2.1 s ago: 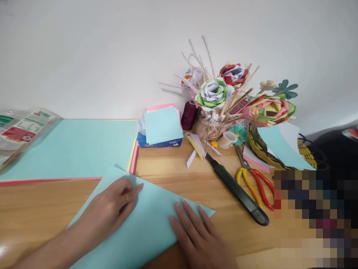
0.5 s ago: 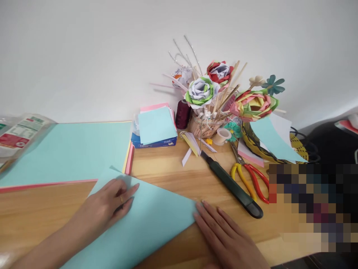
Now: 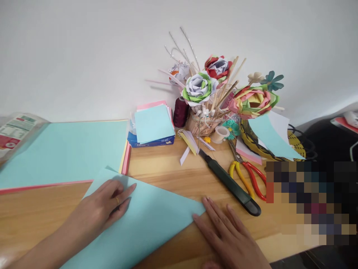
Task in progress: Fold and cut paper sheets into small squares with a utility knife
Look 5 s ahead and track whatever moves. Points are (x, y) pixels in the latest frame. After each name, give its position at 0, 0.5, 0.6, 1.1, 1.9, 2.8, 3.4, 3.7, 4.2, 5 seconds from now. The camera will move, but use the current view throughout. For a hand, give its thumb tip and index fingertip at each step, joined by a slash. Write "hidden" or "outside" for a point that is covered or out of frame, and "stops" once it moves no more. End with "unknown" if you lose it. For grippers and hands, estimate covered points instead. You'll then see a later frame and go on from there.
light blue paper sheet: (133, 223) (133, 223) (134, 223) (133, 224) (132, 225) (124, 234) (113, 237) (112, 237) (112, 236) (113, 250)
right hand: (200, 260)/(193, 214) (202, 254)/(197, 211) (203, 252)/(201, 208) (204, 244)/(199, 207) (206, 243)/(207, 202) outside/(149, 216) outside/(137, 210) outside/(136, 211) outside/(133, 219) outside/(131, 260)

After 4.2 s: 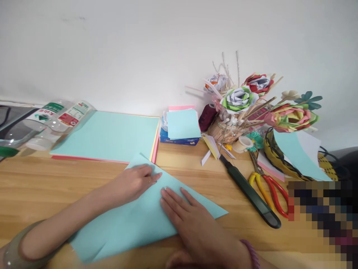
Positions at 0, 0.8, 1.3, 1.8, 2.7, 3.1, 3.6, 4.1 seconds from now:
light blue paper sheet: (144, 211) (145, 223) (151, 220) (145, 228) (149, 223) stops
left hand: (158, 178)/(153, 186) (158, 194)/(161, 179) (161, 201)/(164, 175) (158, 191)/(162, 174) (158, 193)/(162, 174) stops
right hand: (165, 267)/(160, 202) outside/(158, 235) (213, 192)/(211, 172) outside/(153, 237) (198, 212)/(201, 181) (200, 243)/(213, 199) (188, 243)/(185, 198) (202, 202)/(210, 174)

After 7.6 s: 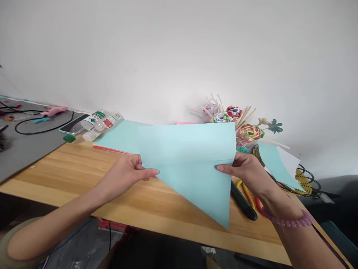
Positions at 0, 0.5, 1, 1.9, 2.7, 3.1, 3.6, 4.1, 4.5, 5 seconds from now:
light blue paper sheet: (193, 163) (194, 163) (181, 197) (173, 201) (173, 202) (174, 202) (167, 213) (174, 195) (176, 188) (175, 187)
left hand: (159, 170)/(142, 173) (156, 161)/(158, 170) (150, 183)/(154, 188) (144, 195)/(161, 187) (118, 205)/(139, 195) (136, 199)/(157, 193) (110, 218)/(144, 197) (139, 198)/(139, 200) (148, 182)/(142, 190) (145, 189)/(140, 189)
right hand: (216, 169)/(214, 161) (217, 167)/(217, 161) (212, 187)/(204, 193) (185, 199)/(177, 181) (167, 192)/(164, 174) (195, 191)/(185, 177) (208, 250)/(193, 209) (199, 210)/(194, 210) (195, 203)/(198, 212) (194, 202)/(199, 209)

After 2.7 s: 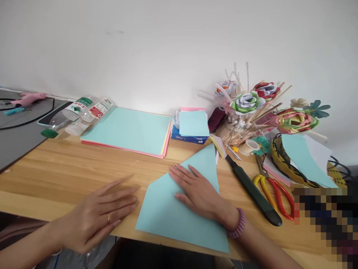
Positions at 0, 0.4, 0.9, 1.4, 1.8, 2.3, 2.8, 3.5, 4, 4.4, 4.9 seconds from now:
light blue paper sheet: (182, 209) (183, 211) (175, 221) (182, 200) (183, 191) stops
left hand: (114, 216)/(138, 207) (137, 205)/(161, 199) (107, 230)/(145, 206) (140, 205)/(140, 206) (149, 187)/(143, 195) (146, 194)/(141, 193) (145, 195)/(141, 192) (143, 195)/(153, 174) (141, 196)/(154, 203) (141, 191)/(156, 183) (157, 203)/(163, 213)
right hand: (173, 197)/(168, 173) (209, 198)/(195, 180) (223, 259)/(205, 214) (214, 220)/(207, 218) (208, 210)/(211, 217) (206, 208)/(211, 212) (206, 205)/(219, 181) (206, 206)/(208, 189) (206, 208)/(206, 193) (205, 209)/(207, 208) (205, 209)/(207, 211)

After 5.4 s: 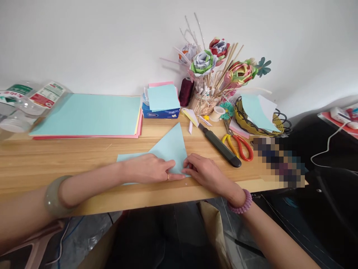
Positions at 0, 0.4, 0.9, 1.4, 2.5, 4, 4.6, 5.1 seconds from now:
left hand: (163, 170)/(183, 176) (166, 170)/(183, 174) (166, 173)/(182, 177) (166, 172)/(181, 180) (130, 180)/(144, 177) (105, 181)/(122, 168) (128, 198)/(141, 177) (134, 196)/(147, 176)
right hand: (184, 170)/(186, 170) (185, 168)/(186, 170) (184, 167)/(185, 168) (183, 167)/(185, 168) (174, 204)/(175, 175) (149, 211)/(146, 174) (148, 211)/(146, 173) (162, 201)/(155, 172)

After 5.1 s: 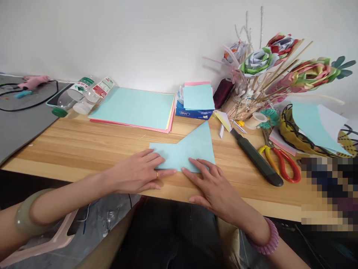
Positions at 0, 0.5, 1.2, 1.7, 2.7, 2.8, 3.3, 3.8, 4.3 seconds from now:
light blue paper sheet: (187, 153) (186, 153) (187, 154) (180, 155) (198, 162) (200, 160) (196, 163) (188, 162) (185, 162)
dark green utility knife: (257, 159) (257, 159) (257, 159) (257, 159) (289, 163) (289, 174) (255, 247) (251, 243) (245, 238)
left hand: (161, 188)/(174, 172) (165, 188)/(178, 171) (141, 178)/(157, 168) (132, 188)/(149, 177) (213, 175)/(216, 160) (216, 170)/(216, 155) (215, 170)/(210, 151) (205, 167)/(202, 149) (202, 168)/(198, 149)
right hand: (187, 200)/(182, 170) (190, 203)/(185, 170) (216, 194)/(209, 171) (226, 185)/(220, 168) (284, 175)/(300, 157) (292, 195)/(297, 168) outside/(256, 241) outside/(254, 236) (263, 266)/(248, 230)

